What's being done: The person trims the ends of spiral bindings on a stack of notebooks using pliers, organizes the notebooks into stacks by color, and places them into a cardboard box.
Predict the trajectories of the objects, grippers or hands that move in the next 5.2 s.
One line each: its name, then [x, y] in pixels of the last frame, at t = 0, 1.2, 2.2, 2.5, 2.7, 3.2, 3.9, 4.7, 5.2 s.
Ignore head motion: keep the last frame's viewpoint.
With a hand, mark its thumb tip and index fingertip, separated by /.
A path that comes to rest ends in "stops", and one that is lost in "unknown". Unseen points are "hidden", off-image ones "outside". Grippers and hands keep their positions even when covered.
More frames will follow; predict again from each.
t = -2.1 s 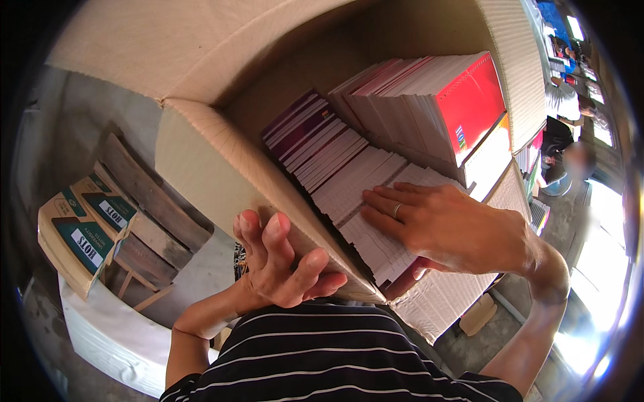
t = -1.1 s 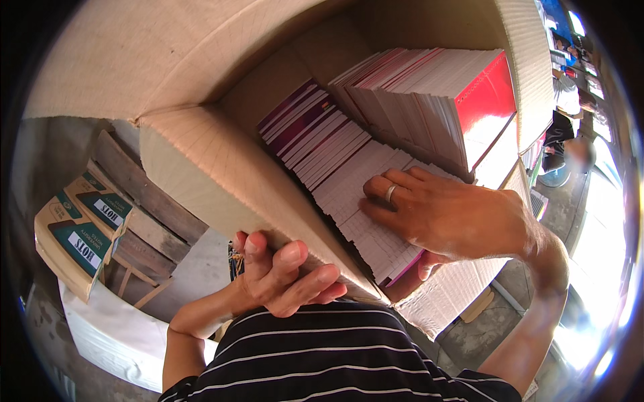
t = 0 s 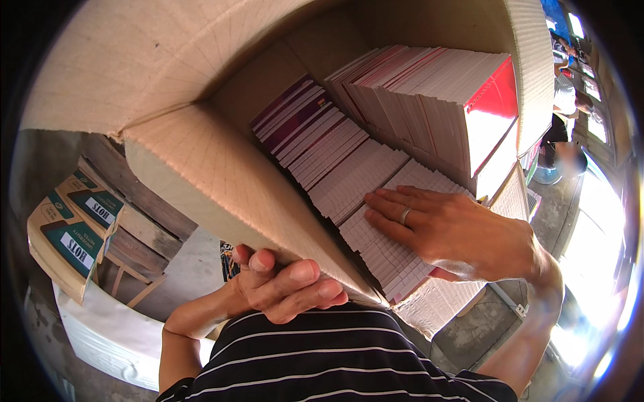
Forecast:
right hand: [420, 257]/[388, 205] [419, 276]/[372, 204] [389, 212]/[386, 206] [392, 215]/[382, 206] [387, 213]/[375, 204] [389, 217]/[385, 214] [386, 218]/[385, 215] [386, 216]/[365, 206] [372, 215]/[369, 205]

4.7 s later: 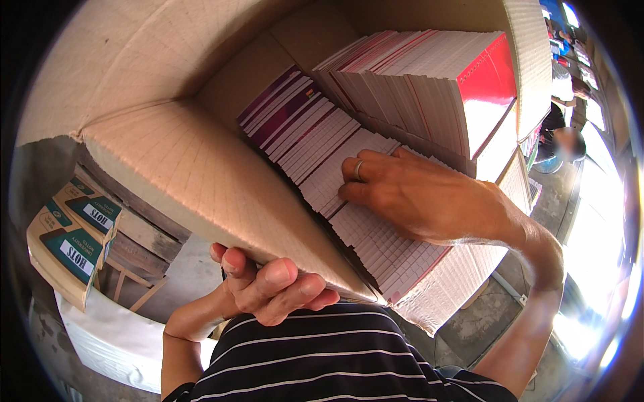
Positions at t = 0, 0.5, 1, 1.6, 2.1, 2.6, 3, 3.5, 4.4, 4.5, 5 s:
first bunch of purple notebooks: [392, 241] [392, 241] [392, 241] [392, 241] [392, 241] [392, 241] [392, 241] [415, 230] [419, 234] [420, 234] [411, 236]
large open cardboard box: [319, 138] [319, 138] [319, 137] [318, 135] [324, 123] [327, 120] [326, 126] [327, 127] [324, 128] [323, 128] [328, 129]
right hand: [381, 208]/[358, 198] [365, 207]/[362, 197] [370, 206]/[371, 197] [360, 234]/[356, 190] [435, 282]/[338, 213] [444, 287]/[337, 217] [420, 263]/[362, 220] [417, 259]/[386, 225] [428, 259]/[383, 222] [431, 261]/[381, 225] [417, 248]/[398, 233]

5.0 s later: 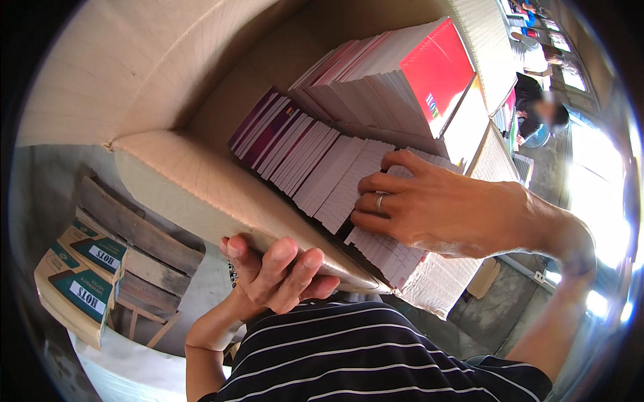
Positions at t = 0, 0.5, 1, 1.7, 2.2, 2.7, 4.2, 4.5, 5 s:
first bunch of purple notebooks: [401, 223] [404, 235] [454, 230] [423, 244] [409, 230] [441, 248] stops
second bunch of purple notebooks: [342, 182] [342, 182] [342, 182] [342, 182] [342, 182] [342, 182] [359, 194] [355, 196] [355, 209]
large open cardboard box: [307, 139] [328, 137] [347, 133] [386, 141] [377, 122] [390, 166] [282, 104] [284, 105] [288, 110]
left hand: [332, 282]/[322, 244] [321, 268]/[295, 225] [315, 262]/[282, 215] [289, 268]/[247, 228] [333, 284]/[261, 228] [303, 268]/[233, 231] [234, 252]/[177, 191] [232, 240]/[172, 193] [243, 216]/[189, 195]
right hand: [409, 233]/[387, 222] [428, 239]/[398, 213] [481, 269]/[449, 202] [440, 249]/[430, 239] [429, 237]/[408, 233] [530, 251]/[540, 241] [375, 203]/[342, 182] [369, 201]/[343, 184] [387, 214]/[364, 191]

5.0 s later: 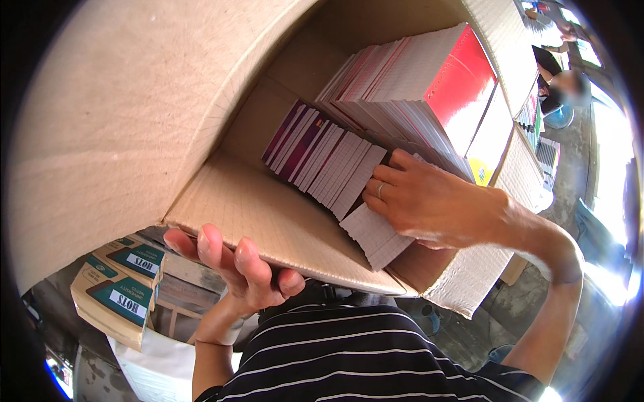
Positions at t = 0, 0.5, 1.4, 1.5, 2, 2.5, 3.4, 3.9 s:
second bunch of purple notebooks: [387, 221] [520, 286] [433, 210] [434, 210] hidden hidden hidden hidden
third bunch of purple notebooks: [344, 171] [344, 171] [344, 171] [344, 171] [344, 171] [350, 180] [346, 181] [347, 184]
large open cardboard box: [322, 149] [375, 155] [357, 133] [358, 138] [402, 174] [344, 164] [336, 146] hidden
left hand: [290, 240]/[250, 245] [278, 254]/[222, 209] [271, 285]/[181, 225] [282, 292]/[186, 235] [264, 267]/[185, 216] [296, 264]/[229, 230] [291, 270]/[255, 240] unknown
right hand: [416, 223]/[395, 203] [541, 238]/[549, 204] [436, 222]/[430, 203] [439, 224]/[432, 202] [488, 230]/[492, 214] [388, 196]/[355, 172] [378, 196]/[332, 169] [385, 207]/[343, 175]

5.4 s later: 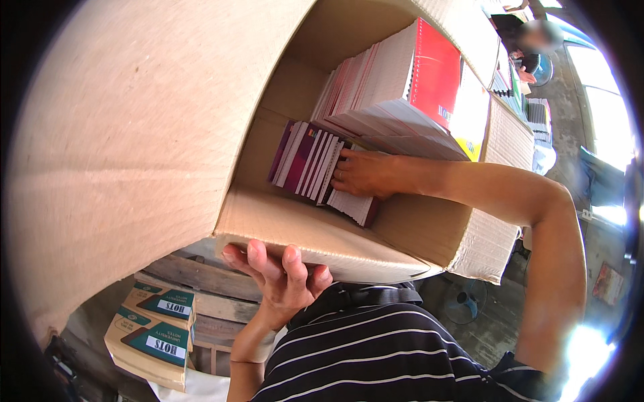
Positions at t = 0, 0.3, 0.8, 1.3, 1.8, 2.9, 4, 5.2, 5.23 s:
third bunch of purple notebooks: [354, 191] [354, 191] [354, 190] [353, 189] [355, 190] [438, 209] [517, 219] [488, 219] [488, 219]
left hand: [321, 267]/[289, 241] [325, 266]/[294, 241] [327, 269]/[297, 236] [319, 264]/[284, 232] [317, 263]/[287, 232] [313, 279]/[266, 257] [507, 267]/[514, 229] [438, 267]/[439, 242] [428, 270]/[426, 249]
right hand: [379, 191]/[338, 181] [381, 193]/[339, 182] [379, 194]/[342, 184] [377, 192]/[343, 183] [382, 197]/[335, 182] [481, 222]/[423, 158] [530, 222]/[519, 211] [492, 237]/[482, 238] [500, 236]/[492, 236]

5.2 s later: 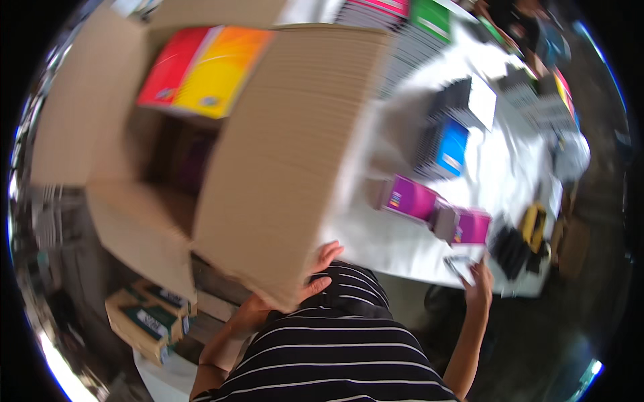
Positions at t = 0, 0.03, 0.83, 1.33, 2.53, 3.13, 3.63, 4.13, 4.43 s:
fourth bunch of purple notebooks: [196, 161] [196, 161] [212, 175] [220, 177] [214, 179] [115, 154] [400, 250] [374, 234] [376, 238]
left hand: [330, 284]/[338, 251] [317, 285]/[324, 259] unknown
right hand: [483, 255]/[473, 257] [492, 253]/[485, 253] [220, 173]/[193, 160] [199, 194]/[202, 162] [237, 176]/[212, 170] [138, 203]/[143, 82] [401, 273]/[432, 233] [370, 263]/[398, 220] [363, 258]/[401, 231]

